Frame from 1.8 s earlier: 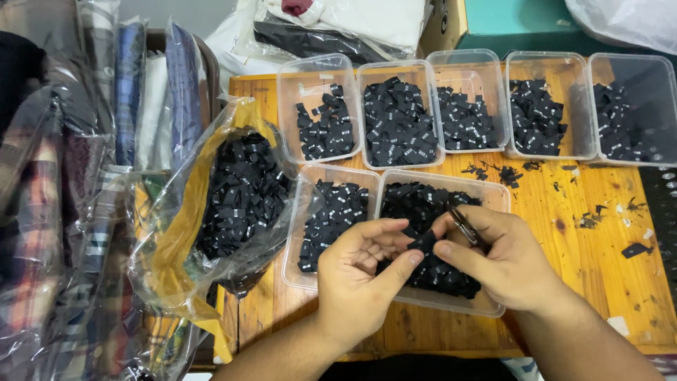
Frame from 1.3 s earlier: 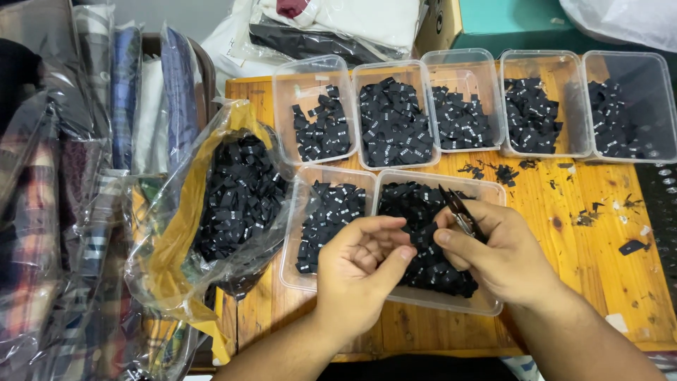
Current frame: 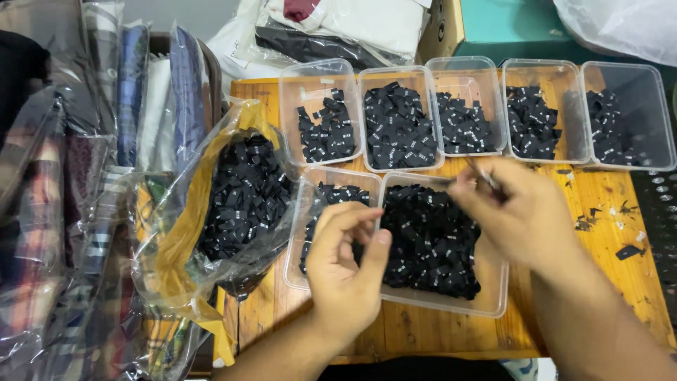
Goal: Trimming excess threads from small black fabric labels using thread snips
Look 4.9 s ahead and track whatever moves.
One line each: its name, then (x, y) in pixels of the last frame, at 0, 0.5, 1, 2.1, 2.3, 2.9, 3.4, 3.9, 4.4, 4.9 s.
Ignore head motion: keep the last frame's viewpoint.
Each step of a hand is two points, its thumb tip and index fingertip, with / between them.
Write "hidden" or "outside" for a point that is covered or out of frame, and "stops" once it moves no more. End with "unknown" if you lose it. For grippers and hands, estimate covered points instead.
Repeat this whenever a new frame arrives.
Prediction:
thread snips: (489, 183) (470, 155) hidden hidden hidden (428, 252) (441, 240) (486, 238) (505, 220) (484, 217)
small black fabric label: hidden hidden hidden hidden hidden hidden (415, 236) (424, 238) (447, 213) (452, 217)
left hand: (383, 232)/(380, 213) (363, 230)/(352, 211) (353, 222)/(346, 205) (355, 216)/(351, 204) (352, 216)/(348, 204) (368, 216)/(370, 209) (412, 234)/(414, 228) (414, 239)/(406, 222) (458, 227)/(456, 211) (448, 229)/(448, 216)
right hand: (455, 191)/(460, 196) (451, 159)/(450, 137) (420, 229)/(416, 216) (440, 239)/(421, 218) (429, 282)/(401, 260) (425, 260)/(408, 240) (430, 250)/(416, 241) (443, 250)/(433, 237) (460, 221)/(461, 224) (493, 214)/(467, 214)

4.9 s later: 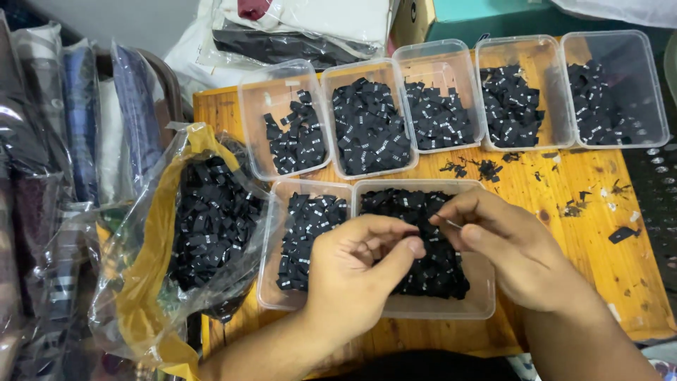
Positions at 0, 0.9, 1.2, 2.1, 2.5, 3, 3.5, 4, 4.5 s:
thread snips: (457, 225) (443, 239) (427, 246) (428, 254) stops
small black fabric label: (420, 232) (391, 228) (389, 232) (387, 241) stops
left hand: (417, 245)/(414, 231) (388, 235)/(387, 235) (388, 240)/(387, 237) (387, 247)/(384, 246) (387, 246)/(385, 248) (386, 244)/(383, 247) (386, 246)/(385, 251) (384, 247)/(385, 247) (384, 245)/(384, 245)
right hand: (465, 224)/(441, 222) (440, 250)/(434, 231) (430, 256)/(422, 238) (420, 265)/(417, 242) (421, 265)/(417, 242) (427, 261)/(422, 240) (422, 266)/(418, 243) (431, 264)/(428, 240) (425, 265)/(426, 246)

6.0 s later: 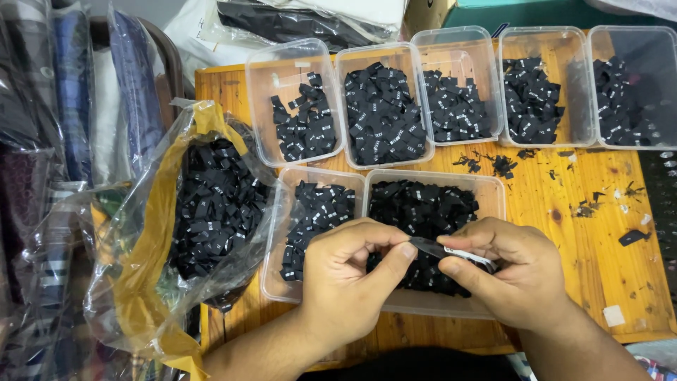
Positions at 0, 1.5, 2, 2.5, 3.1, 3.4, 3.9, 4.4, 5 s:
thread snips: (451, 252) (470, 234) (482, 226) (464, 226) (457, 238) (457, 228) (452, 231) (449, 241) (448, 242)
small black fabric label: (411, 241) (393, 221) (403, 223) (412, 231) (405, 227) (402, 224) (403, 222) (400, 227) (398, 229)
left hand: (409, 244)/(409, 247) (391, 231)/(390, 228) (391, 232)/(404, 226) (411, 238)/(413, 228) (400, 233)/(404, 223) (399, 235)/(402, 213) (394, 230)/(401, 218) (393, 233)/(397, 229) (392, 234)/(397, 230)
right hand: (443, 265)/(447, 245) (466, 247)/(472, 222) (476, 243)/(485, 212) (463, 248)/(461, 210) (464, 255)/(458, 226) (463, 249)/(461, 212) (461, 246)/(459, 226) (456, 256)/(455, 235) (454, 257)/(453, 237)

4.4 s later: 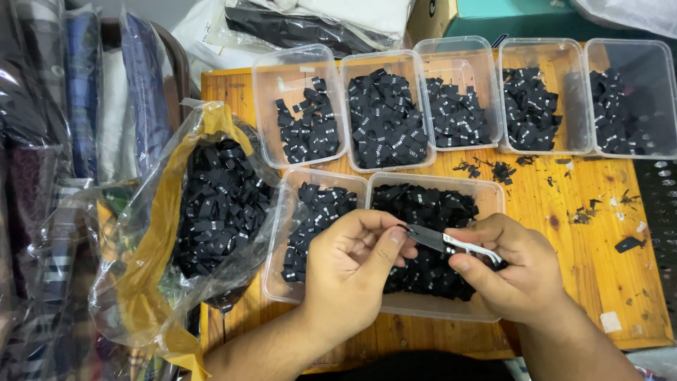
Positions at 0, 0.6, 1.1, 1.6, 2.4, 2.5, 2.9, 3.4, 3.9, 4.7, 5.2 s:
thread snips: (451, 243) (450, 244) (449, 245) (449, 246) (450, 247) (451, 247) (449, 249) (450, 250) (450, 251) (450, 251) (472, 229)
left hand: (397, 233)/(402, 230) (396, 234)/(401, 230) (400, 236)/(402, 232) (401, 239)/(403, 232) (401, 239)/(406, 237) (401, 240)/(406, 239) (404, 242)/(407, 240) (405, 243)/(408, 243) (409, 246)/(408, 246) (408, 246)/(408, 246) (405, 241)/(407, 213)
right hand: (458, 258)/(457, 238) (456, 259)/(454, 240) (454, 259)/(454, 239) (454, 260)/(455, 240) (453, 261)/(455, 241) (454, 262)/(454, 242) (452, 264)/(454, 242) (453, 265)/(456, 243) (454, 265)/(455, 243) (451, 267)/(455, 243) (477, 245)/(478, 222)

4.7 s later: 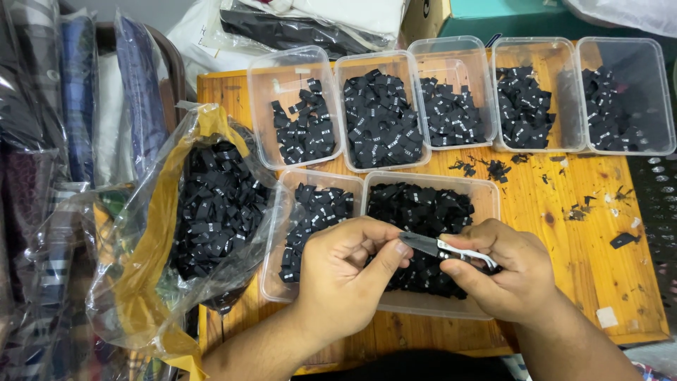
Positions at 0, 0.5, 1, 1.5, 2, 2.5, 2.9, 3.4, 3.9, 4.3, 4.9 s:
thread snips: (445, 249) (467, 227) (487, 213) (492, 210) (496, 207) (495, 209) (467, 222) (479, 221) (488, 215) (488, 214) (486, 232)
left hand: (402, 244)/(402, 244) (399, 239)/(401, 211) (389, 240)/(405, 249) (399, 239)/(412, 241) (370, 179)/(390, 146) (398, 208)/(412, 197) (397, 265)/(394, 270) (408, 263)/(405, 269) (427, 254)/(418, 269) (419, 252)/(415, 261) (426, 243)/(428, 232)
right hand: (447, 265)/(450, 241) (472, 243)/(473, 220) (493, 228)/(490, 213) (499, 224)/(497, 212) (500, 216)/(500, 206) (501, 220)/(502, 206) (469, 244)/(474, 202) (482, 243)/(487, 213) (493, 238)/(496, 209) (493, 235)/(494, 208) (514, 248)/(484, 228)

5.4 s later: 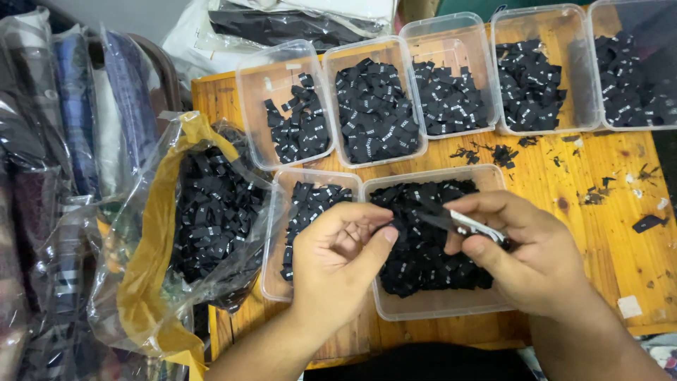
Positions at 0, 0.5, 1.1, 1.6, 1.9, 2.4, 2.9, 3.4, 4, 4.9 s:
thread snips: (459, 222) (440, 229) (431, 240) (431, 242) (431, 241) (432, 244) (434, 245) (445, 241) (468, 221) (496, 204)
small black fabric label: (390, 223) (384, 221) (381, 232) (382, 231) (383, 232) (384, 234) (385, 235) (390, 234) (408, 248) (405, 250)
left hand: (393, 232)/(389, 216) (381, 229)/(379, 221) (378, 239)/(376, 236) (380, 241)/(378, 237) (379, 241)/(377, 232) (381, 240)/(381, 239) (381, 241)/(384, 239) (384, 242)/(384, 236) (393, 245)/(411, 234) (414, 248)/(412, 242)
right hand: (465, 241)/(453, 209) (452, 243)/(442, 225) (439, 257)/(434, 235) (439, 257)/(430, 234) (440, 255)/(433, 235) (442, 258)/(433, 236) (443, 262)/(433, 237) (455, 256)/(444, 230) (483, 240)/(470, 221) (515, 229)/(498, 204)

